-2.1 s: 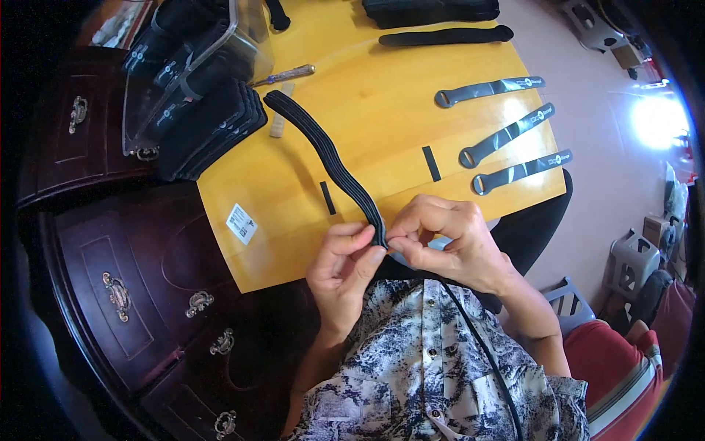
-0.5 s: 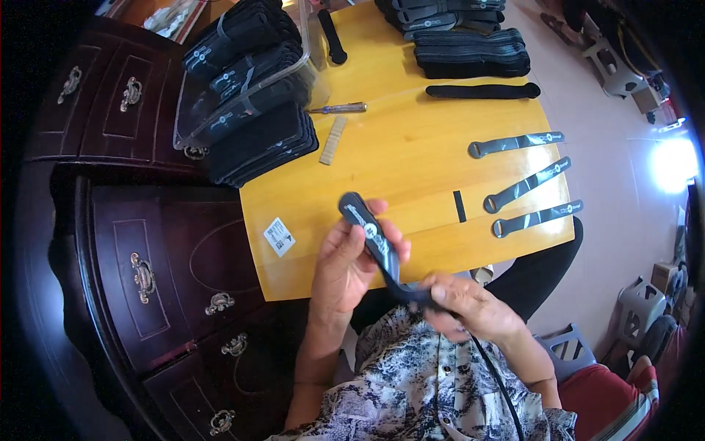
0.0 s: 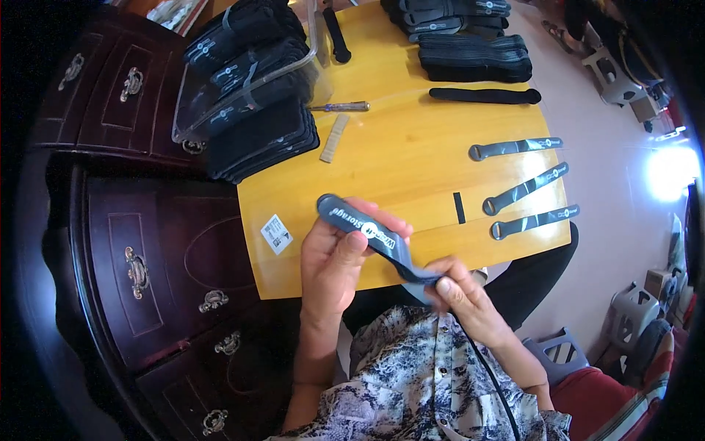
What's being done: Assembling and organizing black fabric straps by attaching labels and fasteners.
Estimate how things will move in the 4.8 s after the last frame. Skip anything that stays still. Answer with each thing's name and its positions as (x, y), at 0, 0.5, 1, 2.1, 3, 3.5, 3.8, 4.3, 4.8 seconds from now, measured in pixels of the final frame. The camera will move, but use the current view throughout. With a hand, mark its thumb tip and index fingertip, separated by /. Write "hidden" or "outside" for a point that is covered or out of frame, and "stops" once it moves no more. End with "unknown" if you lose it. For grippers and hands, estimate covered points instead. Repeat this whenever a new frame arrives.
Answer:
bundle of black and grey straps: (401, 259) (409, 258) (419, 213) (413, 192) (393, 192) (432, 224) (377, 255) (359, 104) (365, 96)
dark grey logo strap: hidden hidden hidden hidden hidden (497, 157) (590, 75) (619, 210) (531, 191)
left hand: (358, 232)/(366, 204) (416, 270)/(416, 229) (423, 237)/(443, 205) (402, 270)/(399, 210) (388, 275)/(390, 227) (419, 276)/(425, 253) (374, 297)/(378, 281) (350, 127)/(346, 121) (354, 118)/(349, 98)
right hand: (436, 284)/(431, 269) (445, 271)/(449, 236) (450, 270)/(459, 246) (400, 281)/(414, 272) (384, 292)/(400, 287) (542, 73)/(530, 93) unknown

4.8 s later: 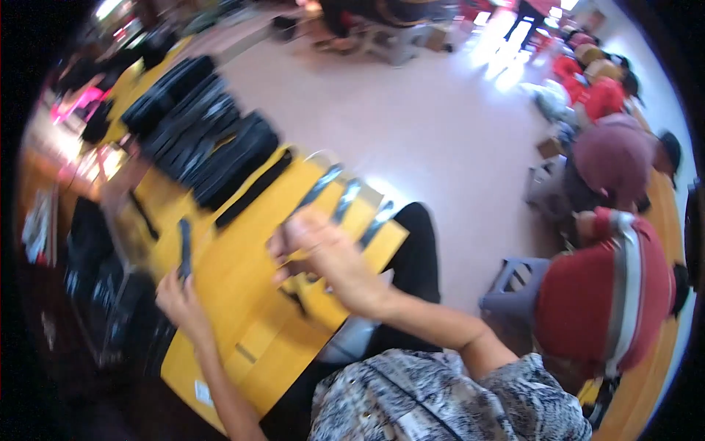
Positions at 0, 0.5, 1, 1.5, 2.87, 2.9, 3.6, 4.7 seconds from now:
dark grey logo strap: (289, 270) (262, 320) (276, 331) (256, 344) (237, 321) (238, 320) (238, 318) (250, 311)
left hand: (190, 278)/(176, 266) (251, 316)/(240, 298) (271, 359)/(274, 352) (257, 376)/(258, 371) (235, 345)/(231, 343) (236, 345)/(231, 343) (238, 343)/(232, 342) (286, 335)/(264, 308)
right hand: (298, 222)/(285, 243) (254, 266)/(253, 275) (303, 302)/(299, 295) (313, 299)/(315, 300) (295, 274)/(300, 265) (296, 273)/(300, 264) (298, 272)/(297, 263) (271, 301)/(280, 289)

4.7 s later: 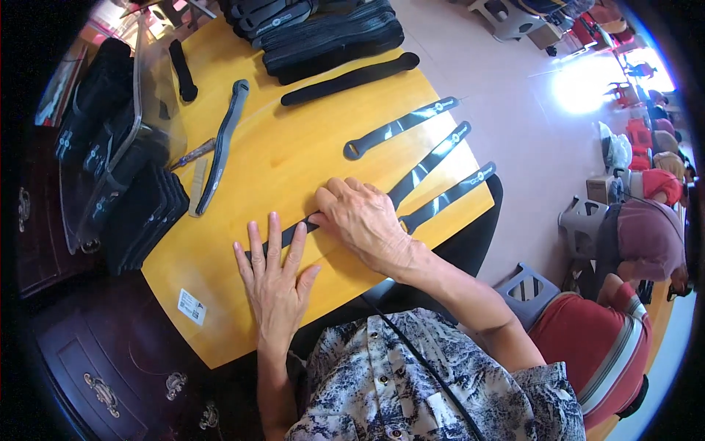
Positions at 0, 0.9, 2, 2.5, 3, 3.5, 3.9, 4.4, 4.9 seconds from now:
glossy grey logo strap: (401, 125) (411, 147) (392, 108) (332, 132) (290, 124) (354, 147) (300, 143) (335, 182) (374, 170)
glossy grey logo strap: (427, 164) (417, 184) (382, 166) (397, 167) (394, 170) (467, 148) (396, 153) (382, 140) (358, 132)
left hand: (316, 264)/(301, 224) (313, 257)/(288, 217) (352, 148)/(350, 143) (252, 149)/(258, 139) (272, 186)/(292, 186) (337, 186)/(347, 186) (286, 188)/(305, 182) (302, 246)/(312, 238) (358, 229)/(358, 219)
right hand: (316, 218)/(332, 207) (402, 157)/(401, 150) (411, 175)/(375, 145) (417, 172)/(405, 154) (410, 172)/(401, 158) (454, 175)/(452, 160) (408, 148)/(419, 138) (387, 122)/(401, 117) (362, 110)/(382, 100)

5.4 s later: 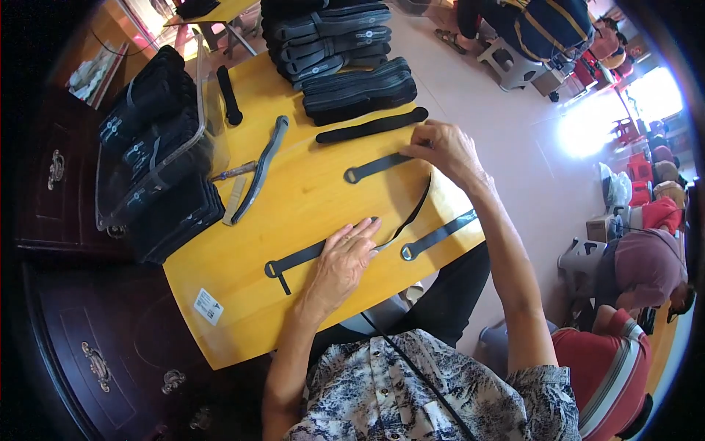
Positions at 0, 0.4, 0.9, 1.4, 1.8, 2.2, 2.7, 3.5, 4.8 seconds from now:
glossy grey logo strap: (412, 217) (393, 234) (354, 282) (340, 271) (328, 261) stops
left hand: (375, 253)/(375, 246) (373, 251)/(370, 244) (304, 309)/(304, 302) (284, 301)/(286, 295) (272, 289)/(267, 286) (274, 291)/(267, 285) (279, 285)/(267, 280) (281, 283)/(269, 279) (277, 284)/(273, 284)
right hand: (402, 149)/(416, 147) (393, 210)/(391, 196) (402, 266)/(404, 258) (398, 246)/(397, 249) (388, 237)/(398, 240) (387, 235)/(398, 239) stops

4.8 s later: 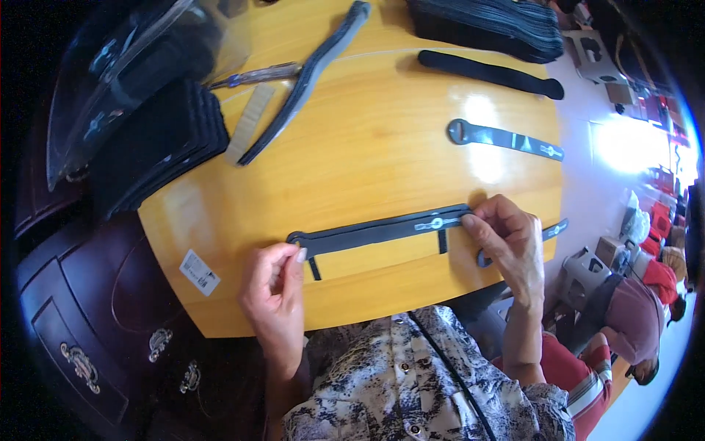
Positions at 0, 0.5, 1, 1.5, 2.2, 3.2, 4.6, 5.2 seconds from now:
glossy grey logo strap: (509, 139) (509, 139) (509, 139) (509, 139) (509, 139) (506, 172) (385, 251) (383, 243)
left hand: (298, 253)/(293, 252) (293, 254)/(289, 255) (294, 252)/(290, 252) (298, 251)/(292, 246) (382, 264)/(390, 212) (428, 268)/(440, 208) (303, 262)/(292, 254) (303, 254)/(288, 252)
right hand: (468, 218)/(478, 226) (465, 222)/(476, 230) (463, 221)/(475, 227) (466, 213)/(474, 214) (404, 220)/(430, 217) (518, 182)/(523, 174) (470, 242)/(484, 240) (473, 233)/(485, 234)

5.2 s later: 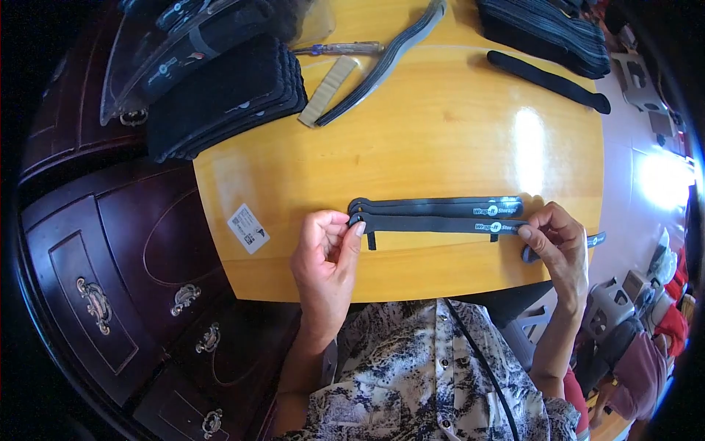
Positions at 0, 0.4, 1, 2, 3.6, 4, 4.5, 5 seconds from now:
glossy grey logo strap: (439, 224) (438, 223) (441, 221) (440, 219) (434, 207) (440, 210) stops
glossy grey logo strap: (589, 241) (589, 241) (589, 241) (589, 241) (589, 241) (573, 269) (498, 296) (463, 261)
left hand: (359, 224)/(345, 220) (360, 223)/(344, 221) (359, 220)/(346, 219) (348, 221)/(343, 225) (420, 252)/(436, 206) (436, 259)/(447, 216) (417, 289)/(422, 278) (370, 269)/(371, 261)
right hand: (521, 228)/(531, 233) (520, 227)/(530, 230) (521, 222)/(528, 230) (514, 217)/(521, 226) (489, 238)/(501, 230) (547, 258)/(559, 244) (475, 292)/(485, 277) (504, 268)/(507, 261)

